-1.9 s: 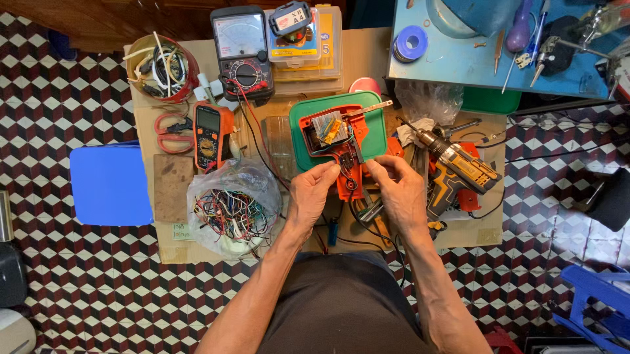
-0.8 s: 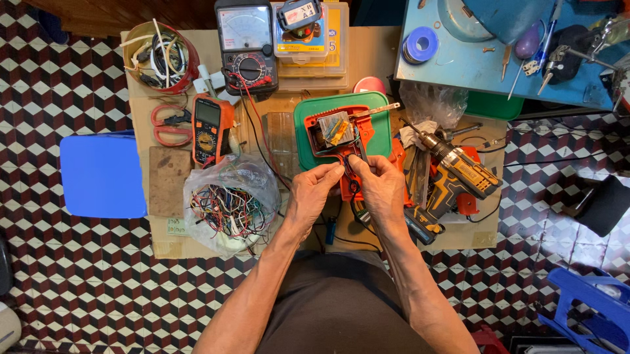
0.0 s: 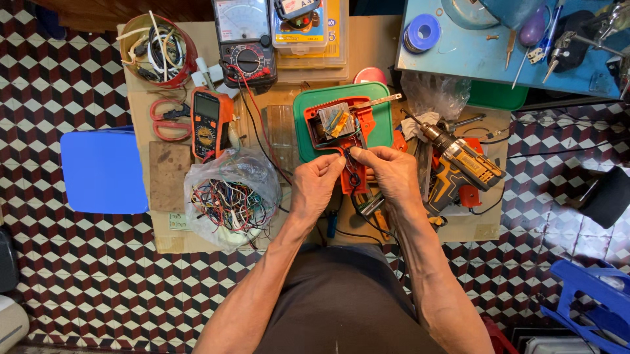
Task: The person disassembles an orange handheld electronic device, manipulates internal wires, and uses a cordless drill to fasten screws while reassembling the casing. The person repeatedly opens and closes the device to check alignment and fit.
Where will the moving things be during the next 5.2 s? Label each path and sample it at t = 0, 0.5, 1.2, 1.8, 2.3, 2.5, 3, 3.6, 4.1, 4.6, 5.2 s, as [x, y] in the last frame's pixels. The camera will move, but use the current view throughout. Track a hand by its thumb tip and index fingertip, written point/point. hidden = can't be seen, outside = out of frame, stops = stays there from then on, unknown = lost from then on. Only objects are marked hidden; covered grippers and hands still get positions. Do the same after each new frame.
left hand: [342, 159]/[346, 155] [345, 170]/[341, 155] [348, 171]/[343, 157] [348, 174]/[346, 162] [358, 184]/[357, 167] [359, 184]/[359, 168] [360, 183]/[340, 159] [359, 186]/[347, 158] [360, 186]/[348, 157] [337, 151]/[340, 157] [335, 146]/[341, 152]

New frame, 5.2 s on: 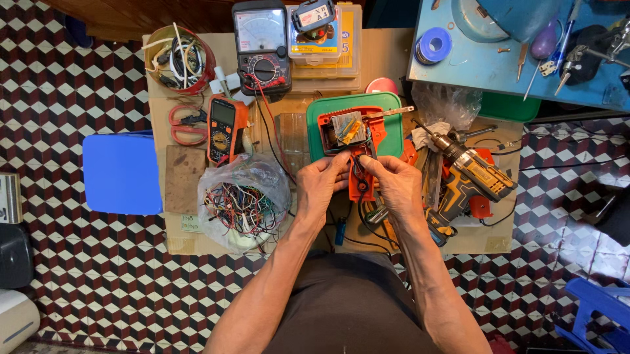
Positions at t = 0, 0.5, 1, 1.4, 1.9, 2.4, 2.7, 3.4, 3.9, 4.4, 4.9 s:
orange vented casing half: [408, 151] [408, 151] [408, 151] [408, 151] [403, 164] [433, 181] [394, 152] [361, 138] stops
left hand: [343, 156]/[350, 161] [323, 155]/[332, 156] [322, 152]/[330, 156] [323, 153]/[329, 156] [295, 156]/[312, 158] [287, 155]/[300, 153] [297, 144]/[297, 125] [339, 157]/[331, 100] [337, 154]/[338, 99] [337, 153]/[336, 103] [343, 158]/[345, 99]
right hand: [366, 160]/[364, 163] [365, 159]/[364, 162] [365, 158]/[362, 164] [379, 165]/[375, 165] [398, 189]/[427, 159] [426, 211]/[456, 193] [378, 190]/[422, 163] [345, 173]/[385, 145] stops

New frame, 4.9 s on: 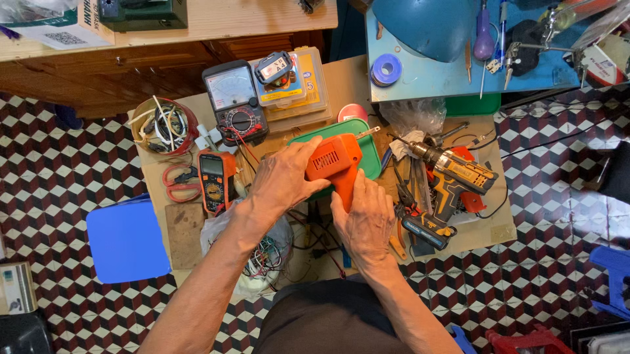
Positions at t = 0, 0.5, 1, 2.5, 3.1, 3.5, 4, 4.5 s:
orange soldering gun body with transformer and wires: hidden [336, 168] [336, 170] [335, 161] [335, 163] [324, 160] [330, 172] [324, 164]
orange vented casing half: [337, 163] [337, 167] [337, 168] [336, 177] [334, 183] [326, 183] [327, 179] [314, 171]
left hand: [326, 187]/[316, 135] [323, 184]/[316, 139] [324, 186]/[316, 143] [327, 196]/[310, 155] [325, 202]/[301, 157] [314, 196]/[299, 158] [311, 172]/[301, 152] [291, 154]/[295, 148]
right hand: [335, 198]/[362, 170] [363, 156]/[358, 162] [333, 155]/[336, 160] [343, 190]/[339, 165] [349, 194]/[340, 163] [349, 165]/[335, 156] [337, 149]/[334, 167] [316, 180]/[317, 144]

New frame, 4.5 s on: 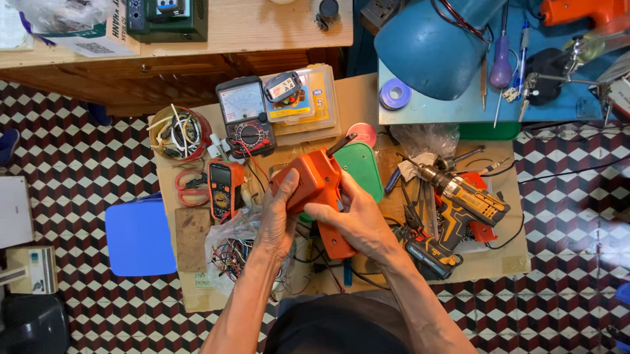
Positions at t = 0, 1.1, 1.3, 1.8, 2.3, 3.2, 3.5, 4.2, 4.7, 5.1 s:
orange soldering gun body with transformer and wires: [328, 182] [324, 184] [324, 182] [334, 178] [337, 171] [344, 173] [333, 178] [327, 181] [322, 185] [324, 187]
orange vented casing half: [317, 190] [317, 186] [318, 183] [326, 180] [328, 174] [313, 178] [287, 185] [278, 196] [276, 201] [278, 201]
left hand: [293, 175]/[300, 165] [300, 175]/[296, 170] [309, 175]/[293, 172] [324, 175]/[298, 170] [323, 167]/[305, 142] [312, 182]/[288, 142] [287, 189]/[260, 153] [277, 200]/[250, 168] [275, 204]/[250, 170] [278, 205]/[252, 169]
right hand: [312, 205]/[318, 166] [332, 221]/[355, 186] [337, 216]/[358, 185] [341, 217]/[363, 187] [343, 217]/[366, 188] [363, 192]/[366, 178] [352, 188]/[356, 181] [348, 187]/[355, 186] [347, 188]/[358, 186] [354, 188]/[357, 186]

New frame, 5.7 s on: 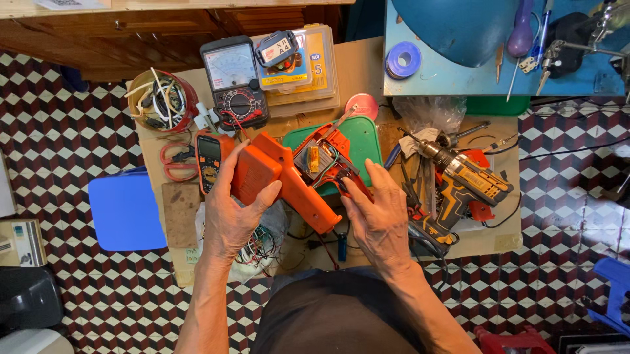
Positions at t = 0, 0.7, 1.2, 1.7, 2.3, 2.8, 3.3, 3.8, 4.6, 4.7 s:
orange vented casing half: [277, 180] [261, 192] [261, 194] [291, 229] [301, 230] [315, 217] [321, 214] [319, 203] [317, 199] [315, 200]
left hand: [278, 187]/[248, 144] [254, 186]/[261, 146] [260, 181]/[279, 150] [283, 231]/[269, 183] [299, 237]/[280, 183] [315, 227]/[294, 179] [321, 230]/[297, 183] [325, 221]/[295, 179] [320, 214]/[289, 173] [315, 212]/[281, 173]
right hand: [348, 202]/[350, 180] [379, 193]/[386, 167] [321, 179]/[315, 159] [321, 203]/[309, 200] [334, 204]/[319, 205] [345, 205]/[331, 197] [341, 201]/[332, 195] [340, 201]/[333, 188] [353, 178]/[339, 174] [374, 158]/[361, 156]

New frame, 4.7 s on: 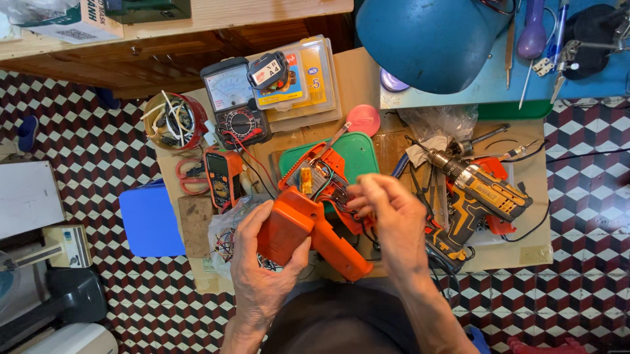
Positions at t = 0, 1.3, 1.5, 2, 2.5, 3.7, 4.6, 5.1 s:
orange soldering gun body with transformer and wires: [319, 179] [323, 184] [322, 184] [324, 185] [326, 185] [334, 180] [328, 185] [316, 191]
orange vented casing half: [303, 230] [290, 228] [291, 229] [293, 231] [292, 232] [309, 205] [287, 211] [247, 214]
left hand: [305, 241]/[268, 206] [293, 241]/[260, 205] [296, 242]/[261, 205] [297, 244]/[263, 206] [295, 245]/[263, 206] [307, 219]/[280, 176] [285, 224]/[256, 184] [252, 230]/[222, 193]
right hand: [364, 185]/[354, 181] [344, 165]/[349, 155] [348, 167]/[351, 158] [352, 181]/[352, 174] [346, 190]/[344, 189] [367, 187]/[364, 182] [339, 185]/[351, 179] [326, 197]/[336, 171]

